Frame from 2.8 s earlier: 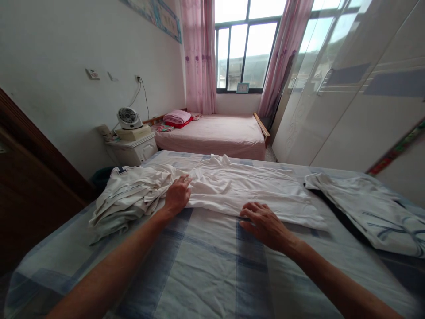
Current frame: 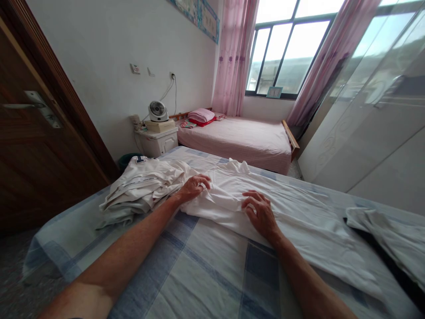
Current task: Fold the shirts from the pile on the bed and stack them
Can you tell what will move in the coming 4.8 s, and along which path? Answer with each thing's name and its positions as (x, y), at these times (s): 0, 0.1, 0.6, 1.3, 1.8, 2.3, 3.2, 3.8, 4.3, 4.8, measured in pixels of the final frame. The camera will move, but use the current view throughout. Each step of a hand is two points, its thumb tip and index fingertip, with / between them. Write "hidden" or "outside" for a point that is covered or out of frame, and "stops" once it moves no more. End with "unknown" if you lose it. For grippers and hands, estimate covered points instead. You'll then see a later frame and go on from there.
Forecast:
left hand: (200, 188)/(209, 189) (200, 182)/(210, 182) (239, 216)/(243, 211) (238, 213)/(237, 216) (218, 195)/(219, 188) (243, 218)/(240, 207) (236, 203)/(238, 205) (227, 199)/(229, 194) (227, 192)/(225, 186) (229, 178)/(230, 176)
right hand: (249, 207)/(243, 208) (250, 202)/(246, 203) (252, 204)/(245, 198) (248, 204)/(243, 202) (246, 209)/(239, 215) (245, 201)/(242, 202) (245, 200)/(242, 202) (243, 204)/(237, 196) (247, 199)/(243, 193) (295, 193)/(292, 188)

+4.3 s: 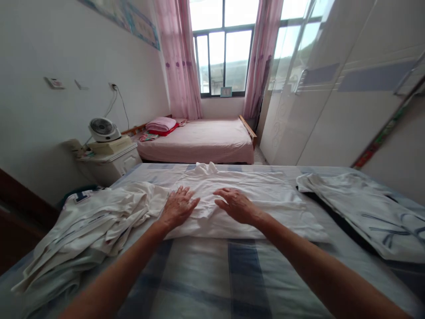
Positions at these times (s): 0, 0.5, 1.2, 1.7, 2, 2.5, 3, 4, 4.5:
white T-shirt with pink lettering: (242, 200) (237, 207) (238, 207) (239, 213) (240, 212) (233, 215) (237, 213) stops
left hand: (198, 200)/(195, 194) (199, 184)/(200, 181) (195, 172)/(192, 172) (179, 203)/(181, 203) (179, 195)/(182, 197) (185, 184)/(188, 180) (202, 198)/(204, 190) (229, 202)/(228, 206) (239, 198)/(237, 198)
right hand: (217, 201)/(213, 195) (259, 178)/(256, 175) (281, 175)/(277, 174) (305, 199)/(301, 197) (307, 198)/(303, 195) (297, 189)/(295, 194) (296, 188)/(293, 186) (302, 195)/(302, 199) (285, 191)/(285, 189)

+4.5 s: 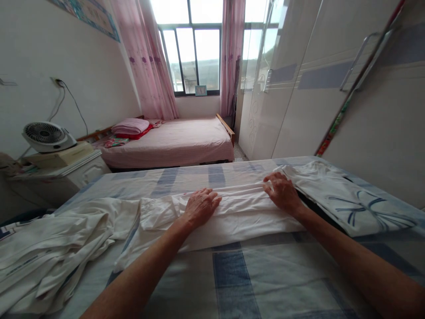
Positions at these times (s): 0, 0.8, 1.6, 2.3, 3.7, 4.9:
left hand: (221, 200)/(220, 199) (239, 216)/(235, 197) (154, 214)/(156, 216) (153, 206)/(155, 196) (177, 226)/(183, 214) (145, 215)/(144, 208)
right hand: (265, 185)/(264, 182) (265, 179)/(267, 184) (195, 210)/(197, 203) (191, 201)/(193, 202) (194, 210)/(188, 202) (228, 227)/(222, 216)

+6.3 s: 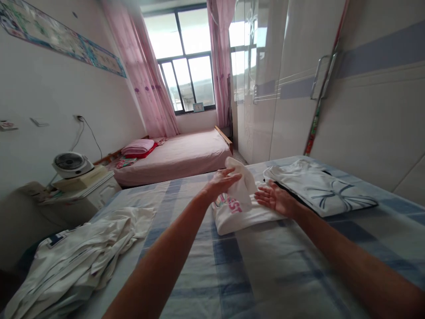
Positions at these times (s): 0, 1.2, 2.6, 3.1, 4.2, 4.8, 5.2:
white T-shirt with pink lettering: (240, 200) (243, 206) (241, 218) (219, 204) (222, 216) (223, 216) (224, 219)
left hand: (240, 176)/(237, 169) (228, 208)/(225, 197) (204, 177)/(198, 179) (190, 232)/(193, 228) (242, 254)/(250, 235) (231, 233)/(238, 229) (234, 240)/(225, 215)
right hand: (267, 182)/(256, 187) (254, 203)/(252, 194) (251, 175)/(246, 173) (259, 208)/(244, 201) (235, 192)/(238, 199) (231, 186)/(230, 182) (220, 198)/(217, 190)

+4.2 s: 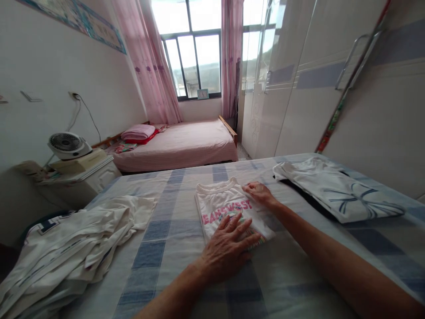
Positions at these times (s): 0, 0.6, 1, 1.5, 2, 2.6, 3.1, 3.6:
white T-shirt with pink lettering: (229, 213) (222, 215) (221, 219) (201, 234) (159, 267) (147, 277) (234, 213) hidden
left hand: (252, 257)/(261, 237) (242, 235)/(249, 231) (243, 241)/(232, 213) (242, 239)/(223, 211) (249, 272)/(248, 244) (237, 241)/(238, 236) (226, 232)/(232, 229) (224, 231)/(232, 229)
right hand: (243, 188)/(246, 195) (240, 182)/(238, 177) (226, 193)/(223, 185) (229, 212)/(223, 199) (275, 217)/(274, 210) (236, 230)/(236, 229) (272, 178)/(273, 167) unknown

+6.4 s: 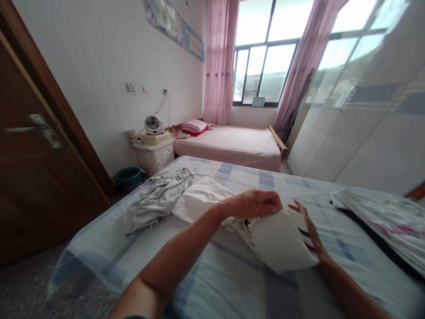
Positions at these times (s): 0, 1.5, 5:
white shirt with navy lettering and striped cuffs: (242, 222) (279, 266) (270, 196)
left hand: (279, 212)/(281, 215) (249, 257)/(247, 237) (208, 182)/(205, 177)
right hand: (288, 215)/(289, 201) (334, 247)/(320, 238) (397, 210)/(378, 205)

